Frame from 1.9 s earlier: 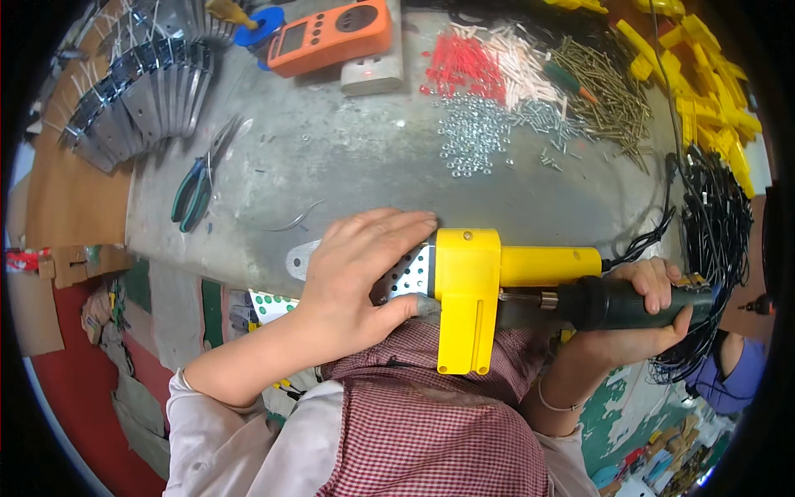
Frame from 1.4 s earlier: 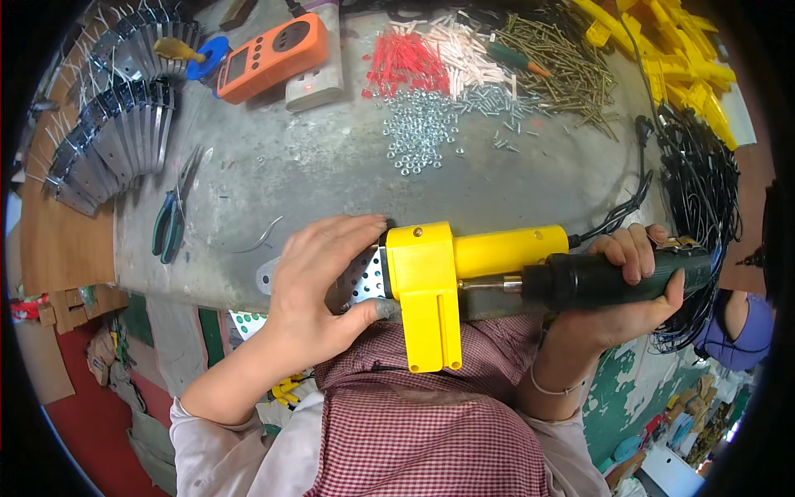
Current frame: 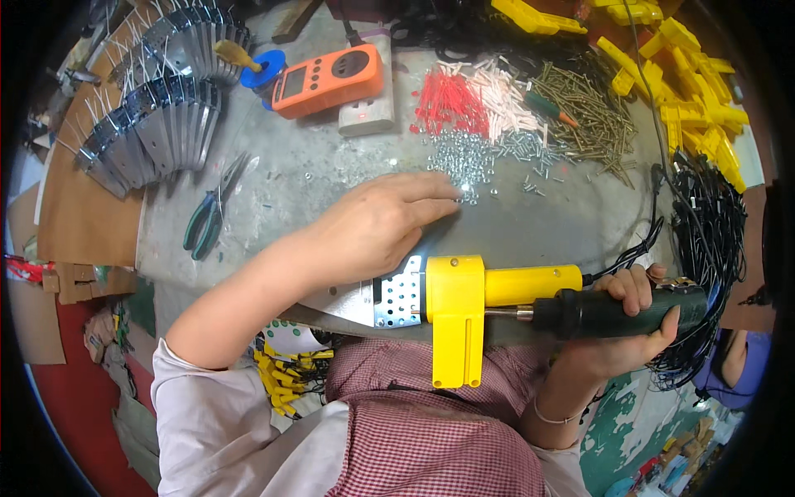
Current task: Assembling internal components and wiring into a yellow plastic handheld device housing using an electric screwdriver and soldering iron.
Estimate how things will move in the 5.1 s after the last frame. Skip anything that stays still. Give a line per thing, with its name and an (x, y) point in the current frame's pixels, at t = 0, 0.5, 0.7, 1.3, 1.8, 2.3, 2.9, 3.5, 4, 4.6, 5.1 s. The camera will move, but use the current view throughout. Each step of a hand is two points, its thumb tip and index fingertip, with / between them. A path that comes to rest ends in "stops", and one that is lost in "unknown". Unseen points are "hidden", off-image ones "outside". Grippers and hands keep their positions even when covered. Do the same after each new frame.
assembled yellow device with metal plate: (456, 292) (456, 292) (456, 292) (461, 291) (460, 289) (461, 292) (462, 295) (464, 299) (462, 303) (452, 297) (442, 340)
dark green electric screwdriver: (606, 313) (608, 311) (609, 311) (617, 310) (618, 314) (615, 320) (638, 284) (623, 273) (623, 268) (645, 274) (711, 250)
few small silver nuts: (457, 199) (390, 208) stops
left hand: (408, 220)/(450, 199) (343, 216)/(359, 196) (361, 235)/(361, 228) (399, 326)/(394, 314) (398, 330)/(401, 313) (396, 327)/(407, 316) (371, 229)/(370, 220) (399, 296)/(399, 283) (400, 293)/(408, 274) (391, 297)/(404, 266) (360, 354)/(378, 347)
right hand: (676, 308)/(662, 270) (674, 307)/(661, 270) (674, 310)/(661, 270) (679, 311)/(665, 273) (680, 313)/(666, 278) (682, 312)/(667, 283) (707, 282)/(688, 236) (688, 252)/(665, 227) (681, 227)/(652, 213) (706, 235)/(673, 206) (644, 204)/(659, 208)

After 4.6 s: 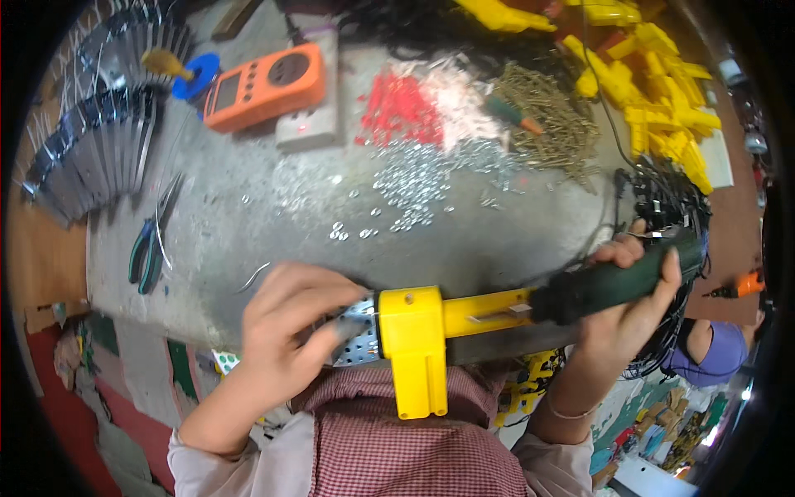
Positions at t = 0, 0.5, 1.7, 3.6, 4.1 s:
assembled yellow device with metal plate: (411, 324) (405, 369) (222, 211) (248, 383) (231, 371)
dark green electric screwdriver: (609, 286) (670, 260) stops
left hand: (348, 331)/(359, 300) (324, 390)/(342, 388) (217, 368)/(206, 358) (243, 411)/(240, 373) (254, 391)/(251, 379)
right hand: (674, 253)/(641, 223) (605, 208)/(619, 211) (218, 158)/(206, 139) unknown

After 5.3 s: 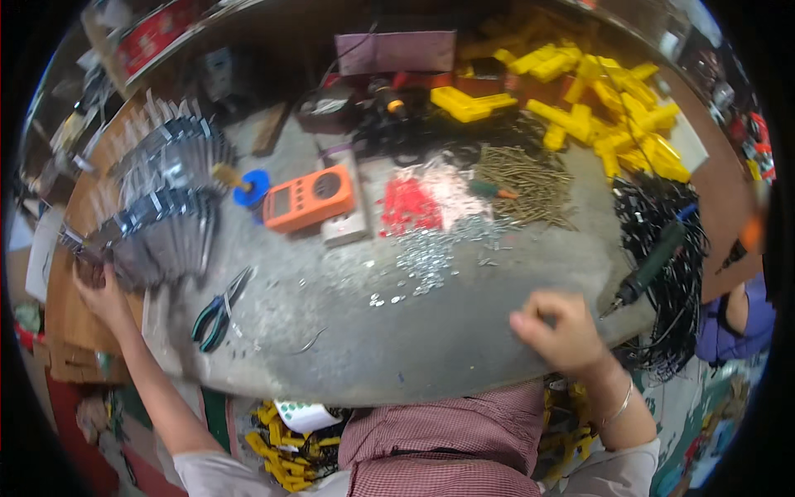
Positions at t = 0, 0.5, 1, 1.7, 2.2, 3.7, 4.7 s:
metal heating plate with white wires: (84, 248) (427, 366) (422, 355) (412, 354) (411, 365) (428, 357) (450, 358)
black plastic gasket: hidden (547, 162) (519, 233) (493, 347) hidden hidden hidden
yellow plastic housing half: hidden hidden hidden hidden (555, 65) (562, 209) (441, 303)
left hand: (113, 261)/(91, 256) (447, 396)/(465, 322) (463, 363)/(466, 321) (483, 374)/(493, 315) (488, 382)/(494, 335) (476, 396)/(483, 314) (448, 357)/(433, 300)
right hand: (517, 318)/(531, 324) (546, 176)/(551, 171) (545, 243)/(546, 235) (502, 352)/(506, 341) (554, 94)/(537, 62) (604, 258)/(591, 237) (532, 295)/(525, 282)

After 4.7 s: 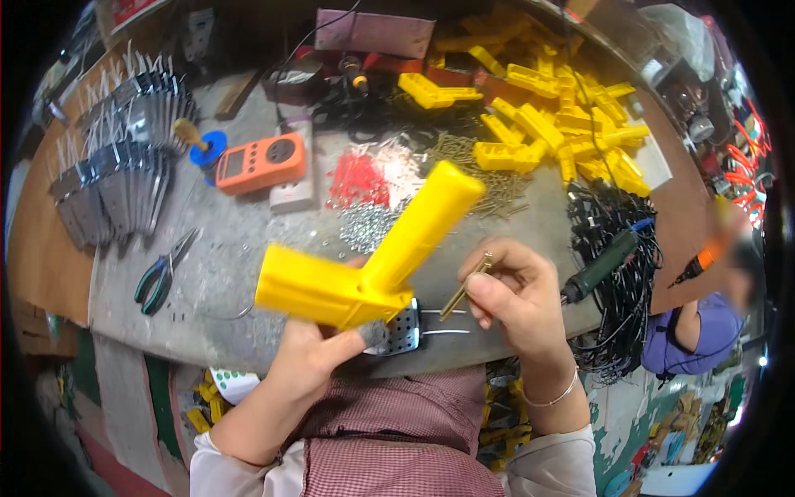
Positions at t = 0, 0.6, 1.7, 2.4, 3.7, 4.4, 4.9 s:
dark green electric screwdriver: (600, 266) (600, 266) (600, 266) hidden (593, 271) (544, 305) (544, 308)
metal heating plate with white wires: (383, 333) (383, 333) (383, 333) (366, 327) (331, 320) stops
yellow plastic housing half: (373, 276) (372, 287) (377, 315) (466, 302) (436, 312) (425, 313) (426, 311)
long brass screws: (467, 285) (437, 309) (369, 349) hidden hidden hidden hidden
left hand: (378, 332)/(366, 273) (376, 346)/(372, 294) (376, 342)/(361, 287) (407, 359)/(416, 287) (400, 362)/(457, 302) (397, 359)/(452, 282) (398, 360)/(454, 282)
right hand: (468, 273)/(462, 261) (445, 304)/(435, 289) (396, 347)/(401, 328) (502, 328)/(496, 298) (587, 267)/(621, 265) (612, 272)/(586, 251) (612, 276)/(585, 257)

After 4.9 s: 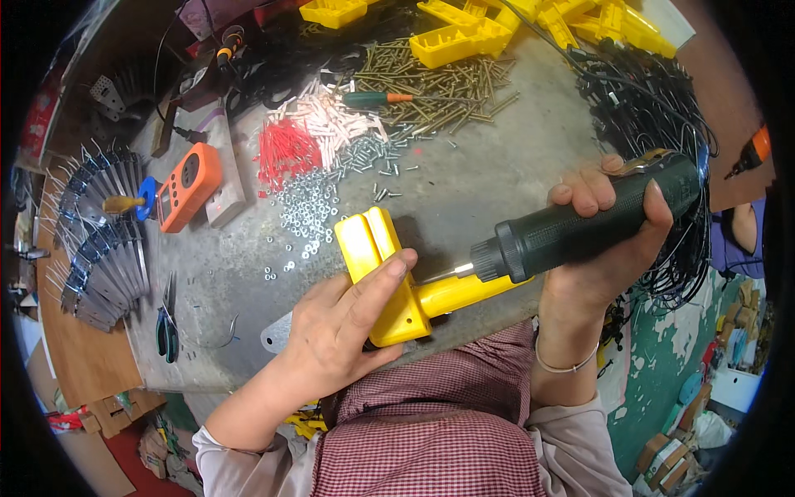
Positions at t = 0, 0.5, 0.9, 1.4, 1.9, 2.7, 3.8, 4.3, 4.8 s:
dark green electric screwdriver: (578, 227) (570, 232) (582, 219) (591, 222) (590, 219) (591, 215) (606, 269) (605, 260) (605, 267)
metal heating plate with white wires: (298, 327) (335, 322) (333, 329) (328, 329) (331, 332) (331, 331) (329, 328) (329, 328) (322, 318)
left hand: (390, 344)/(404, 258) (361, 342)/(334, 256) (274, 295)/(272, 284) (353, 326)/(341, 317) (348, 327)/(345, 307) (347, 323)/(350, 306) (264, 289)/(266, 277) (316, 331)/(305, 324) (361, 359)/(351, 354)
right hand: (662, 192)/(615, 165) (643, 189)/(604, 158) (642, 187)/(608, 155) (644, 192)/(611, 169) (644, 177)/(604, 158) (647, 170)/(606, 150) (662, 256)/(635, 227) (660, 253)/(632, 219) (662, 254)/(633, 231)

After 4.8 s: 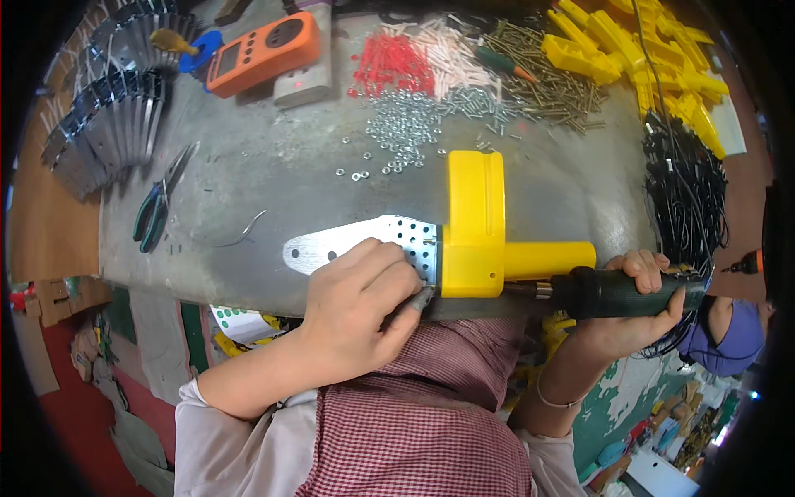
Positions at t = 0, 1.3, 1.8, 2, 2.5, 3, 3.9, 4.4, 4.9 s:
dark green electric screwdriver: (621, 293) (661, 225) stops
metal heating plate with white wires: (370, 246) (375, 260) (391, 267) (367, 252) (305, 245) (307, 248) (285, 255) stops
yellow plastic housing half: (479, 240) (465, 244) (471, 264) (450, 256) (375, 231) (376, 234) (401, 236) stops
black power cord with plug: hidden hidden hidden (707, 214) (714, 192) (751, 199) (676, 289) (628, 239) (638, 211)
left hand: (407, 301)/(407, 291) (382, 308)/(391, 237) (397, 304)/(421, 220) (374, 282)/(396, 210) (321, 272)/(312, 199) (321, 276)/(311, 200) (478, 382)/(528, 337) (439, 336)/(466, 313) (432, 63)/(441, 57)
right hand: (680, 291)/(666, 265) (649, 248)/(677, 232) (656, 213)/(656, 208) (713, 212)/(719, 218) (711, 197)/(717, 199) (763, 202)/(762, 206) (726, 230)/(731, 160) (506, 339)/(509, 317) (552, 271)/(537, 279)

